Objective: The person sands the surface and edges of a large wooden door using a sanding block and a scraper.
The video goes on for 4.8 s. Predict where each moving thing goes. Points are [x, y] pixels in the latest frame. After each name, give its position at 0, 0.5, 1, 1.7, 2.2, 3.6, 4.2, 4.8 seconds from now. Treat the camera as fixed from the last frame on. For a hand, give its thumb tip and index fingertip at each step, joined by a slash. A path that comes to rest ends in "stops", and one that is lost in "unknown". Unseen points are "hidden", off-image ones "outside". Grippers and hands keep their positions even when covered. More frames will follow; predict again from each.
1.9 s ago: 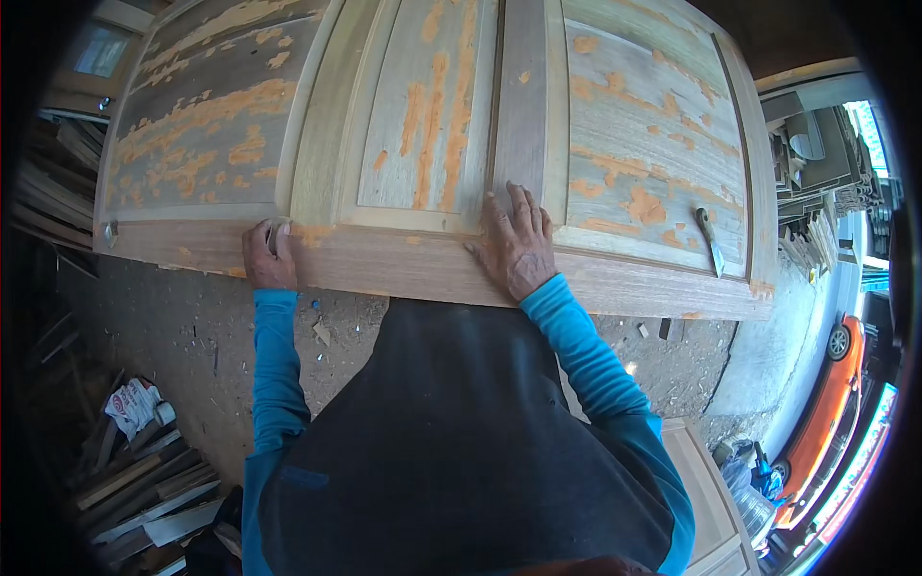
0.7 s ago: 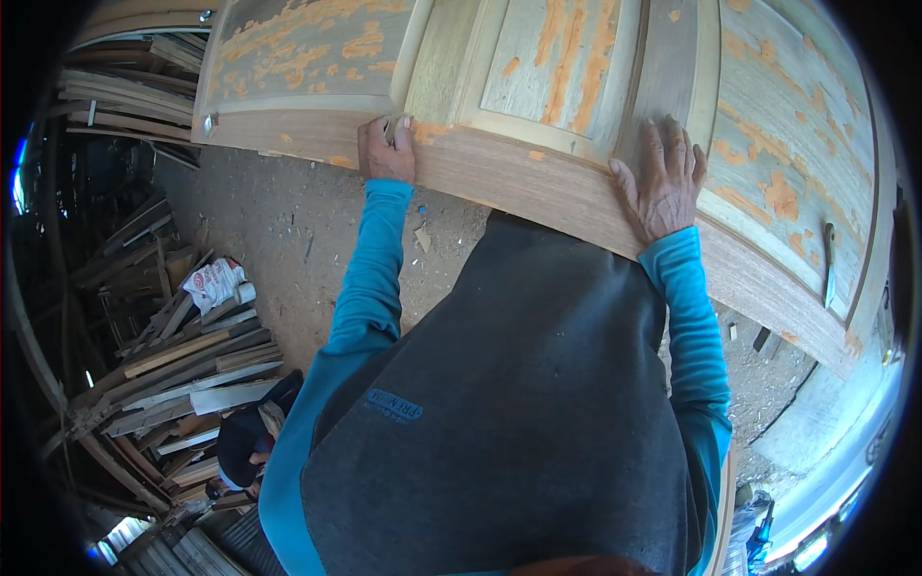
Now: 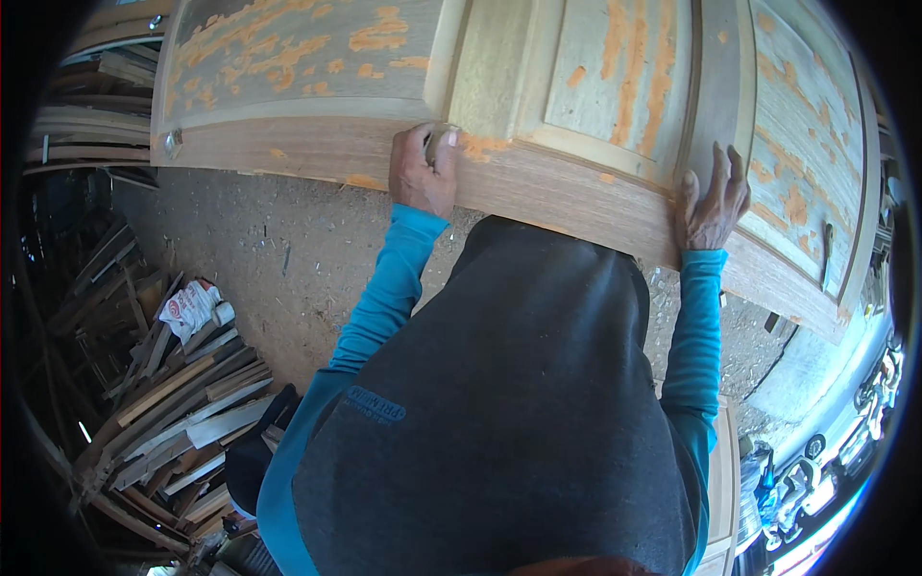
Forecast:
folded sandpaper block: [436, 141] [434, 147] [618, 160] [624, 159] hidden hidden [657, 179] [630, 169]
left hand: [454, 136]/[434, 127] [455, 145]/[439, 137] [615, 177]/[621, 153] [624, 182]/[631, 169] [649, 192]/[651, 178] [655, 189]/[657, 181] [643, 187]/[644, 168] [634, 189]/[640, 161]
right hand: [687, 169]/[720, 143] [711, 176]/[740, 156] [709, 206]/[736, 195] [697, 206]/[722, 199] [702, 205]/[723, 203] stops

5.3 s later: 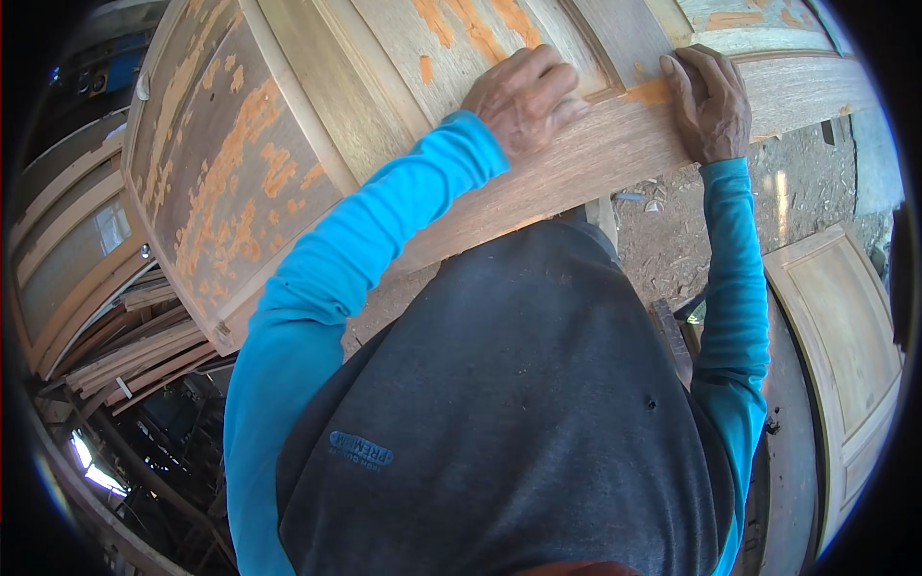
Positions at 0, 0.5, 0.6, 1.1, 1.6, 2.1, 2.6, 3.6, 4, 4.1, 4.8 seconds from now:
folded sandpaper block: [568, 98] [569, 99] [569, 99] [517, 115] [589, 80] [589, 85] [552, 104] [607, 80] [503, 120] [493, 125] [529, 116]
left hand: [584, 112]/[564, 86] [608, 102]/[589, 80] [578, 112]/[559, 92] [546, 124]/[527, 102] [597, 99]/[578, 74] [589, 109]/[568, 84] [565, 123]/[542, 106] [601, 102]/[580, 79] [515, 137]/[497, 115] [509, 140]/[492, 119] [552, 129]/[535, 105]

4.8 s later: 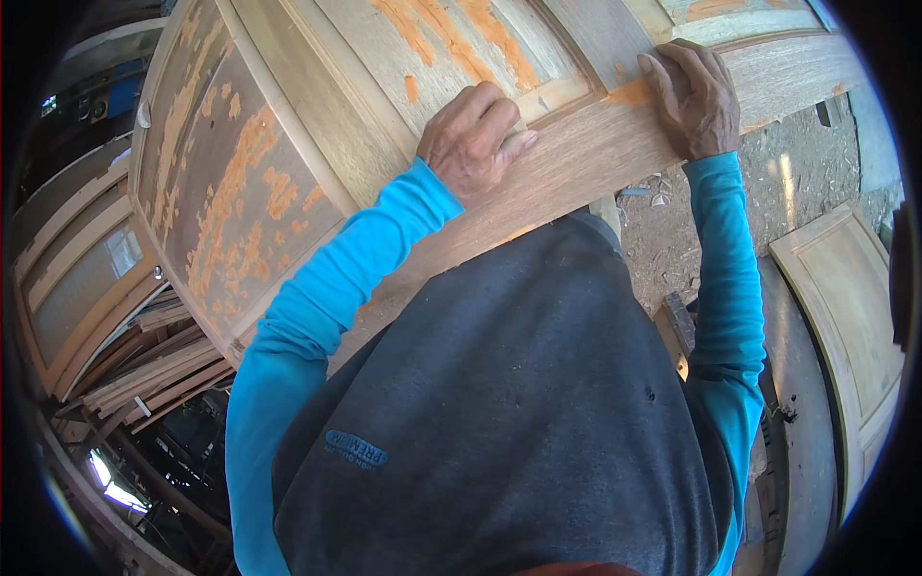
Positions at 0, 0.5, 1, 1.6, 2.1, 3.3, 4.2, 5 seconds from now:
folded sandpaper block: [516, 127] [572, 97] [592, 82] [514, 128] [496, 137] [427, 165] [515, 133] [508, 135]
left hand: [540, 138]/[520, 115] [583, 116]/[563, 93] [597, 107]/[573, 81] [544, 134]/[517, 117] [531, 144]/[505, 124] [450, 172]/[428, 156] [530, 147]/[514, 124] [536, 142]/[513, 122]

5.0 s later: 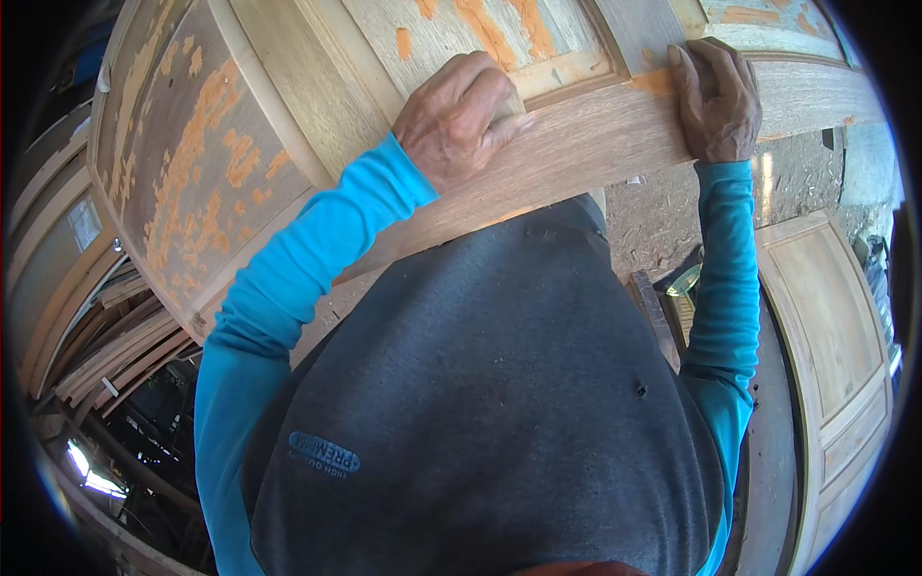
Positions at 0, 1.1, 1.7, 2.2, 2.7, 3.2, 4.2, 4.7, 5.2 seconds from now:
folded sandpaper block: [509, 107] hidden [531, 194] [479, 158] [370, 188] [453, 189] [283, 264] [263, 254] [269, 258]
metal scraper with dark handle: hidden hidden hidden hidden hidden hidden outside [641, 13] [473, 150]
left hand: [539, 117]/[516, 92] [637, 98]/[612, 75] [523, 156]/[502, 158] [417, 179]/[403, 183] [344, 232]/[334, 210] [413, 194]/[423, 174] [255, 270]/[259, 258] [248, 252]/[249, 248] [251, 253]/[251, 250]
right hand: [673, 54]/[693, 46] [678, 48]/[692, 34] [519, 215]/[522, 143] [504, 174]/[452, 127] [397, 207]/[358, 176] unknown

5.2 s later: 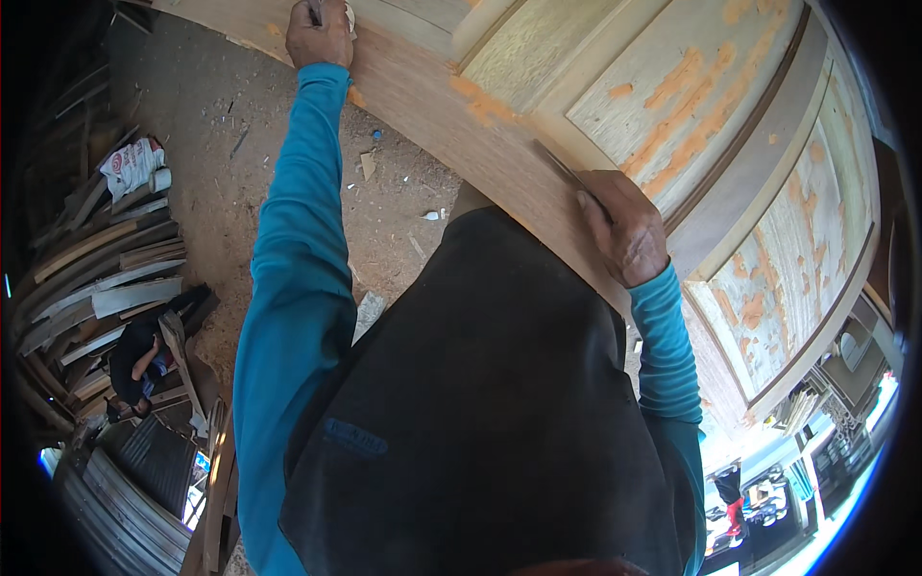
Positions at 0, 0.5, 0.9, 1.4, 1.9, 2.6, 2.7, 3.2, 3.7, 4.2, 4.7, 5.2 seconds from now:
metal scraper with dark handle: [571, 176] [561, 155] [600, 108] [564, 151] [567, 149] [586, 123] [561, 145] [673, 129] [691, 174] [734, 198] [684, 220] [675, 250]
left hand: outside outside outside/[342, 5] outside/[339, 0] outside/[338, 4] outside/[334, 1] outside/[332, 4] outside outside [318, 1]/outside [326, 8]/outside [339, 4]/outside
right hand: [586, 199]/[584, 175] [587, 179]/[575, 154] [609, 144]/[609, 116] [587, 177]/[576, 152] [592, 176]/[580, 151] [599, 157]/[594, 132] [591, 168]/[579, 146] [686, 158]/[686, 138] [693, 188]/[695, 168] [733, 226]/[740, 209] [699, 253]/[702, 227] [684, 275]/[689, 269]

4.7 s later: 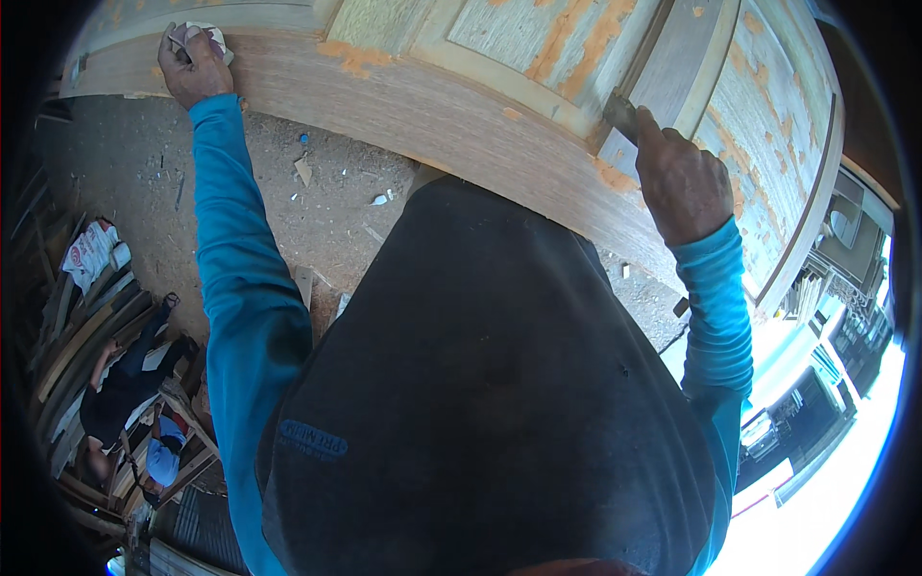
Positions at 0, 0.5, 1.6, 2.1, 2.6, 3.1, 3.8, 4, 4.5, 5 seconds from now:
folded sandpaper block: [203, 42] [214, 35] [315, 54] [520, 152] [578, 112] [529, 99] [470, 78] [432, 60] [515, 92] [444, 58]
metal scraper with dark handle: [625, 120] [627, 154] [662, 104] [667, 132] stops
left hand: [194, 29]/[176, 27] [205, 21]/[187, 19] [294, 36]/[282, 7] [511, 142]/[499, 96] [313, 8]/[289, 1] [215, 26]/[200, 27] stops
right hand: [650, 147]/[645, 117] [639, 174]/[643, 166] [611, 125]/[635, 99] [532, 139]/[514, 122] [586, 129]/[588, 97] [542, 122]/[538, 90] [480, 95]/[478, 70] [448, 75]/[446, 51] [528, 110]/[527, 80] [455, 77]/[469, 60]

